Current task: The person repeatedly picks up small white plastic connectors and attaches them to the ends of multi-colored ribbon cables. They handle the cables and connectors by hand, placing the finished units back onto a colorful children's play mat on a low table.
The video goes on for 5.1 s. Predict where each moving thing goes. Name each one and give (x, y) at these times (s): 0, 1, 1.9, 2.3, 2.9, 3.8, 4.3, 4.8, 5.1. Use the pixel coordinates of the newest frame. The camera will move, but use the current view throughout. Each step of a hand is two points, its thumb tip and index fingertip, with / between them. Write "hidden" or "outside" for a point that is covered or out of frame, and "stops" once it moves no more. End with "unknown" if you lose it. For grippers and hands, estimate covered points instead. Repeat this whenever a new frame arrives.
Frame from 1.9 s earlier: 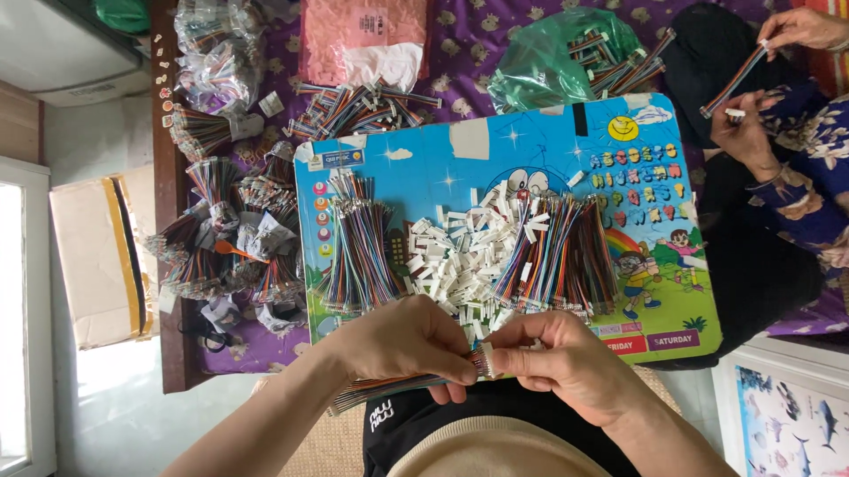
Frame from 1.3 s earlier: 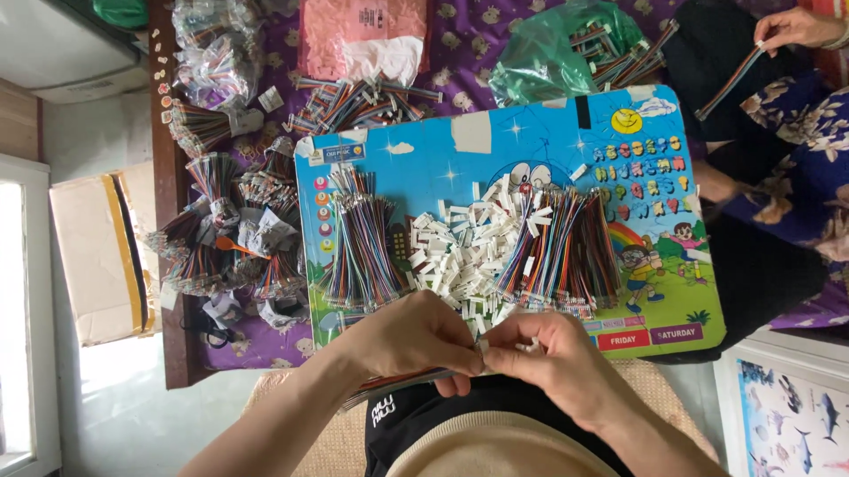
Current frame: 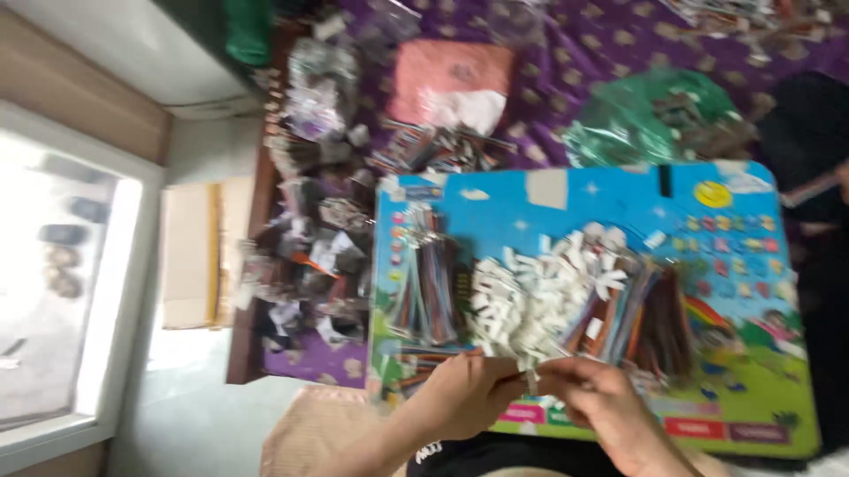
multicolored ribbon cable: (464, 378) (412, 358) hidden hidden hidden hidden hidden hidden hidden
multicolored ribbon cable: hidden (560, 296) (545, 306) (527, 336) (511, 404) (512, 399) (488, 382) (478, 387) (471, 390)
small white plastic connector: hidden hidden hidden hidden hidden hidden (570, 368) (549, 378) (548, 384)
left hand: (516, 377)/(504, 391) (550, 314)/(532, 330) (569, 372)/(575, 385) (527, 307)/(545, 320) (566, 367)/(565, 378) (554, 367)/(550, 382) (534, 346)/(543, 359) (540, 389)/(545, 402) (537, 401)/(542, 410)
right hand: (547, 372)/(537, 374) (583, 344)/(575, 359) (560, 383)/(552, 394) (542, 404)/(568, 442) (552, 331)/(539, 347) (560, 333)/(546, 355) (570, 345)/(548, 325) (550, 380)/(535, 345) (548, 388)/(533, 376)

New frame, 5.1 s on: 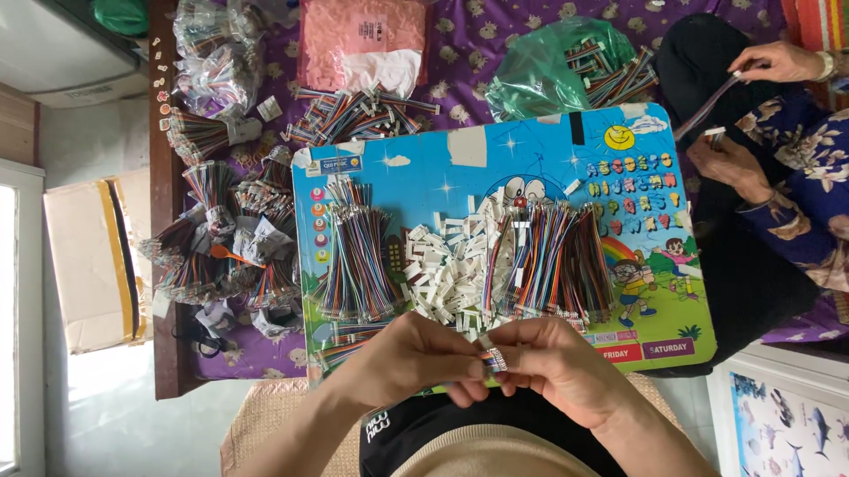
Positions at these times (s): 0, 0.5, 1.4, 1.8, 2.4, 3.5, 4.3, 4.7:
multicolored ribbon cable: (418, 372) (414, 383) (413, 381) (410, 379) (409, 378) (401, 362) (375, 349) (361, 353)
multicolored ribbon cable: (491, 269) (491, 269) (491, 269) (491, 269) (491, 269) (491, 269) (495, 269) (488, 291)
small white plastic connector: (494, 354) (492, 355) (490, 356) (487, 356) (480, 356) (470, 346) hidden hidden
left hand: (480, 373)/(487, 381) (471, 372)/(472, 386) (475, 371)/(470, 385) (471, 368)/(466, 380) (473, 368)/(468, 382) (458, 353)/(441, 372) (429, 335)/(428, 313) (494, 314)/(489, 331)
right hand: (494, 357)/(479, 348) (502, 353)/(490, 347) (499, 356)/(485, 345) (494, 355)/(480, 346) (479, 360)/(476, 356) (481, 350)/(471, 349) (490, 313)/(493, 318) (513, 332)/(517, 364)

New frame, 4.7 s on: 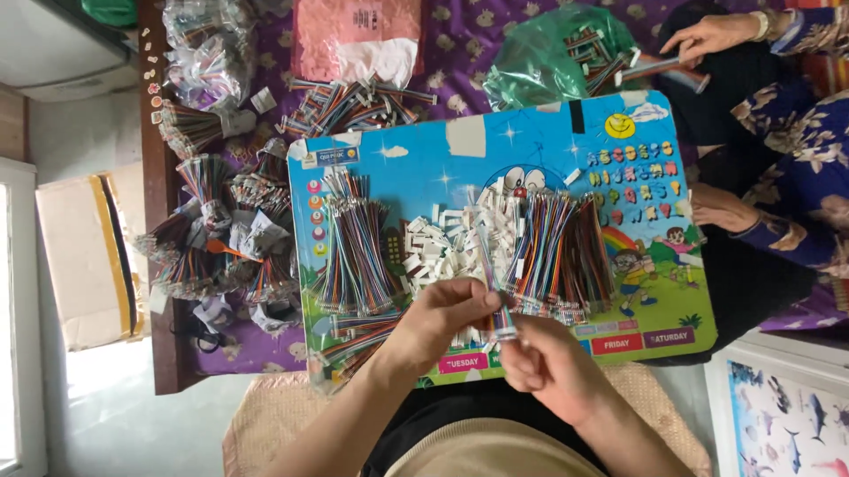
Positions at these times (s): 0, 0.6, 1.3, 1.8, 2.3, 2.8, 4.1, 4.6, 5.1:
multicolored ribbon cable: (491, 278) (467, 286) (463, 362) (445, 363) (442, 354) (433, 375) (416, 369) (415, 375) (408, 378)
small white plastic connector: hidden hidden hidden hidden hidden (500, 329) (496, 343) (500, 357) (491, 351)
left hand: (495, 303)/(490, 321) (480, 290)/(498, 298) (504, 327)/(510, 332) (499, 318)/(500, 331) (486, 312)/(494, 318) (488, 349)/(493, 361) (486, 360)/(479, 373) (482, 368)/(480, 380) (480, 366)/(476, 379)
right hand: (514, 321)/(519, 352) (491, 355)/(512, 378) (498, 292)/(490, 314) (501, 293)/(496, 317) (502, 290)/(525, 357) (509, 331)/(483, 316) (503, 342)/(483, 332) (505, 359)/(487, 350) (494, 352)/(479, 345)

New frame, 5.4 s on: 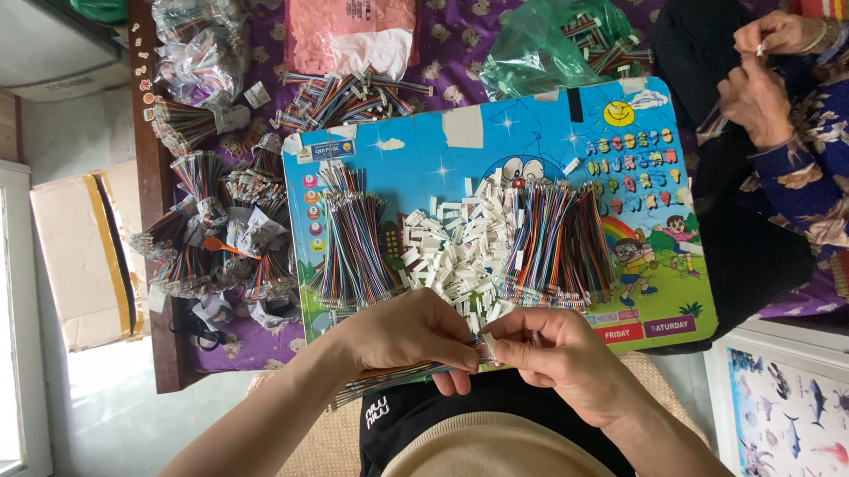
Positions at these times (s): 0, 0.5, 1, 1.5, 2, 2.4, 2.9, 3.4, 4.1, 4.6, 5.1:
multicolored ribbon cable: (411, 372) (413, 376) (414, 378) (416, 374) (416, 377) (416, 382) (415, 377) (417, 368) (420, 364) (423, 345) (424, 344)
small white plastic connector: (490, 347) (491, 348) (494, 347) (494, 351) (497, 355) (501, 362) (495, 352) (493, 337) (497, 344) (496, 323) (497, 324)
left hand: (478, 362)/(474, 375) (483, 361)/(476, 373) (486, 365)/(479, 374) (487, 360)/(482, 373) (489, 366)/(487, 377) (489, 373)/(490, 382) (489, 366)/(483, 378) (490, 350)/(490, 367) (488, 352)/(477, 374) (488, 332)/(477, 359) (479, 335)/(460, 353)
right hand: (493, 348)/(482, 344) (495, 344)/(486, 338) (495, 345)/(487, 341) (492, 350)/(490, 349) (496, 351)/(490, 350) (501, 361)/(490, 351) (497, 352)/(493, 347) (497, 342)/(493, 336) (495, 342)/(494, 341) (501, 332)/(499, 327) (500, 329)/(498, 320)

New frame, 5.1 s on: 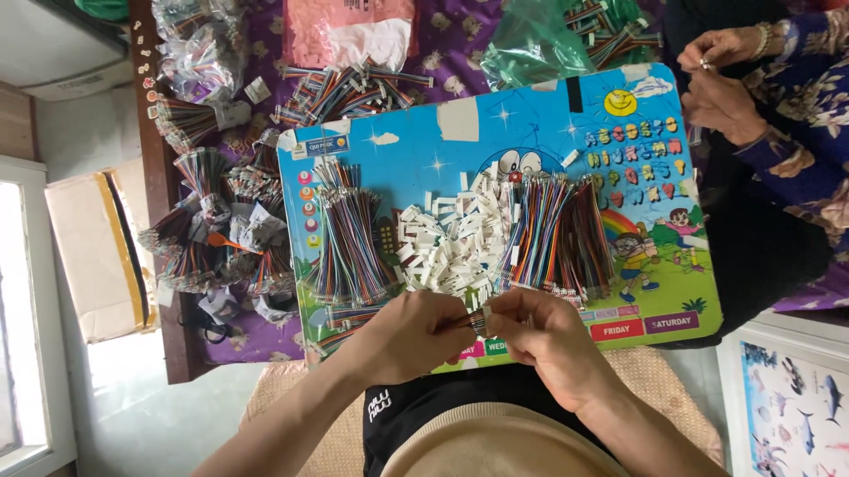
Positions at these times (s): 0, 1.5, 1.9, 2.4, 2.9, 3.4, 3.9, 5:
multicolored ribbon cable: (414, 339) (393, 337) hidden hidden hidden hidden hidden hidden
multicolored ribbon cable: hidden (355, 251) (397, 252) (411, 263) (422, 357) (421, 362) (417, 368) (405, 361)
left hand: (466, 332)/(446, 350) (371, 284)/(360, 294) (423, 310)/(418, 307) (433, 290)/(449, 296) (464, 306)/(466, 319) (467, 318)/(475, 328) (460, 319)/(469, 330) (452, 313)/(461, 328)
right hand: (489, 325)/(487, 316) (484, 308)/(474, 308) (423, 302)/(431, 329) (448, 330)/(455, 352) (479, 290)/(480, 321) (468, 287)/(472, 312) (475, 283)/(451, 305) (471, 283)/(491, 368)

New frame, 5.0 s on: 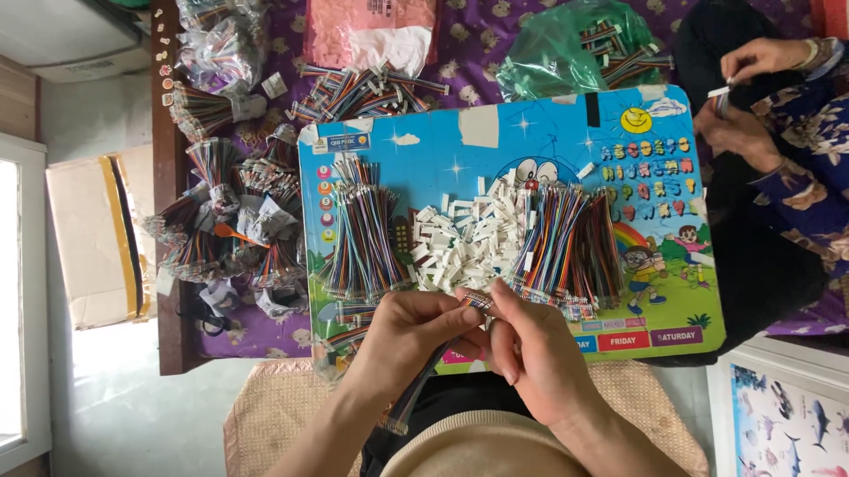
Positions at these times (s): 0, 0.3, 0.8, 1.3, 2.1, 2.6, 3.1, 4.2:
multicolored ribbon cable: (430, 360) (436, 368) (418, 362) (427, 380) (413, 377) (411, 374) (409, 372) (411, 366)
small white plastic connector: hidden hidden (499, 319) (488, 346) (490, 355) (490, 356) (487, 357) (484, 349)
left hand: (479, 315)/(486, 331) (482, 317)/(495, 330) (465, 335)/(474, 344) (477, 359)/(482, 374) (472, 371)/(467, 386) (471, 369)/(465, 385) (469, 368)/(461, 384) (477, 361)/(466, 383)
right hand: (499, 286)/(516, 371) (485, 302)/(467, 296) (496, 336)/(483, 273) (493, 344)/(471, 334) (500, 355)/(484, 343) (500, 355)/(485, 344) (497, 354)/(482, 345) (487, 353)/(485, 351)

